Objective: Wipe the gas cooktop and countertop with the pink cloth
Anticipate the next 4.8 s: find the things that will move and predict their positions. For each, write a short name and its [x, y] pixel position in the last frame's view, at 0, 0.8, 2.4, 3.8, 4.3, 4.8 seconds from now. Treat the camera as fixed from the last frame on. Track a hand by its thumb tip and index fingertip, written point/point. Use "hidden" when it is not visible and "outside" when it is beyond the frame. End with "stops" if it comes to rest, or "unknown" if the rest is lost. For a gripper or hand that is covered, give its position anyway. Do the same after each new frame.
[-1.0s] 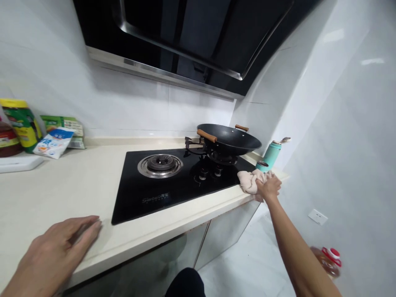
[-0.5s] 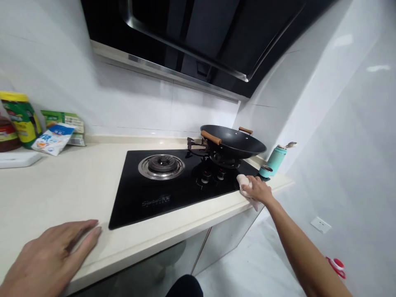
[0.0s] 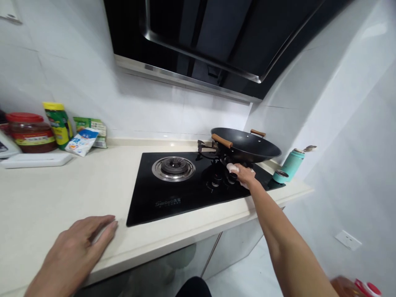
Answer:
pale pink cloth: [240, 174] [194, 206] [216, 169] [189, 158] [140, 165] [144, 199]
right hand: [233, 170]/[235, 166] [187, 210]/[190, 195] [214, 170]/[212, 163] [178, 157]/[183, 154] [137, 169]/[141, 159] [140, 216]/[137, 197]

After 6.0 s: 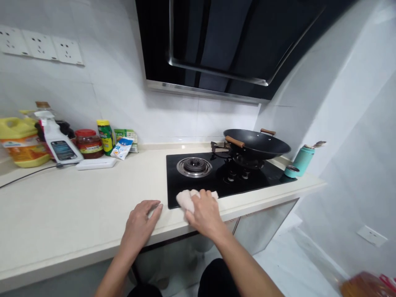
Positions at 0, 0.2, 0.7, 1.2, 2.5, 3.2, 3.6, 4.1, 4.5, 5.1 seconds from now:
pale pink cloth: [192, 200] [177, 208] [200, 191] [206, 192] [172, 162] [197, 185] [221, 158] [212, 174] [173, 201] [250, 194]
right hand: [188, 212]/[191, 197] [177, 208]/[179, 201] [214, 175]/[212, 166] [203, 194]/[203, 185] [170, 161]/[174, 158] [197, 189]/[195, 184] [220, 157]/[220, 154] [208, 173]/[212, 169] [169, 214]/[172, 200] [250, 195]/[252, 190]

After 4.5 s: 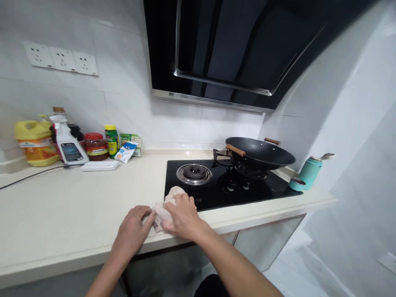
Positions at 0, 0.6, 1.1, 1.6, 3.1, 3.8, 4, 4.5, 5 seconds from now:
pale pink cloth: [168, 209] [250, 206] [283, 251] [284, 285] hidden [168, 166] [163, 176] [201, 192] [209, 184]
right hand: [163, 222]/[168, 207] [249, 207]/[252, 201] [285, 240]/[279, 237] [287, 253]/[283, 257] unknown

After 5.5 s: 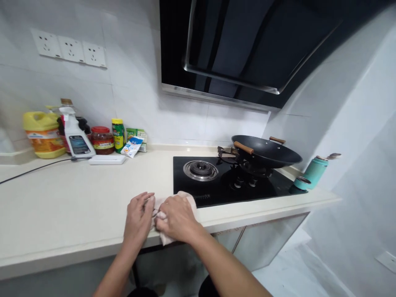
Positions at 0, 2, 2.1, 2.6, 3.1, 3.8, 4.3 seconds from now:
pale pink cloth: [174, 215] hidden [221, 174] [240, 209] [261, 202] [162, 226] [154, 233]
left hand: [152, 199]/[154, 196] [165, 204]/[164, 206] [165, 204]/[164, 206] [166, 206]/[165, 206] [167, 207]/[166, 206] [149, 228]/[149, 214] [159, 240]/[155, 216]

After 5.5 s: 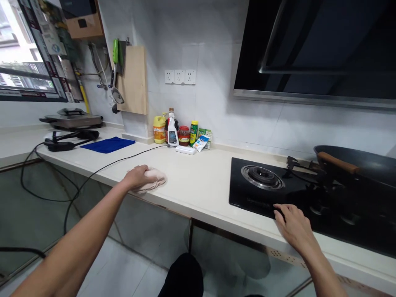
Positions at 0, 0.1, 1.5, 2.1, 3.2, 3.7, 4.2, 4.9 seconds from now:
pale pink cloth: [150, 180] [162, 185] [198, 206] [133, 181] [150, 174] [162, 157] [204, 169] [202, 166]
left hand: [158, 179]/[151, 172] [169, 183]/[166, 177] [193, 230]/[198, 204] [124, 193]/[134, 178] [158, 176]/[151, 167] [171, 158]/[162, 155] [206, 170]/[204, 167] [205, 169]/[201, 160]
right hand: [277, 212]/[274, 207] [277, 212]/[274, 207] [282, 215]/[278, 210] [280, 215]/[277, 211] [254, 201]/[251, 200] [229, 186]/[227, 191] [235, 182]/[232, 185] [228, 189]/[228, 196]

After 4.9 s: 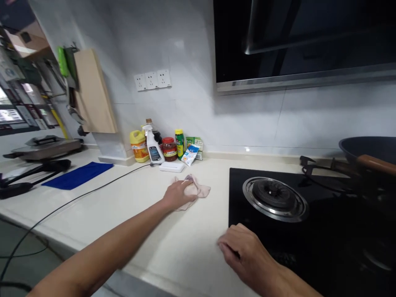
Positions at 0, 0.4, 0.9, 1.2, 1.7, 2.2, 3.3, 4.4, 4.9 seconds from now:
pale pink cloth: [192, 191] [212, 166] [225, 166] [222, 190] [232, 263] [240, 181] [279, 252] hidden [262, 169]
left hand: [194, 195]/[190, 181] [216, 167]/[211, 162] [232, 166]/[227, 164] [230, 196]/[227, 190] [240, 279]/[241, 265] [247, 182]/[242, 176] [304, 259]/[298, 227] [239, 201]/[238, 189] [240, 207]/[240, 201]
right hand: [224, 242]/[225, 256] [224, 242]/[227, 254] [245, 212]/[246, 224] [255, 201]/[249, 204] [275, 191]/[267, 191] [246, 222]/[242, 233] [282, 230]/[267, 219] unknown

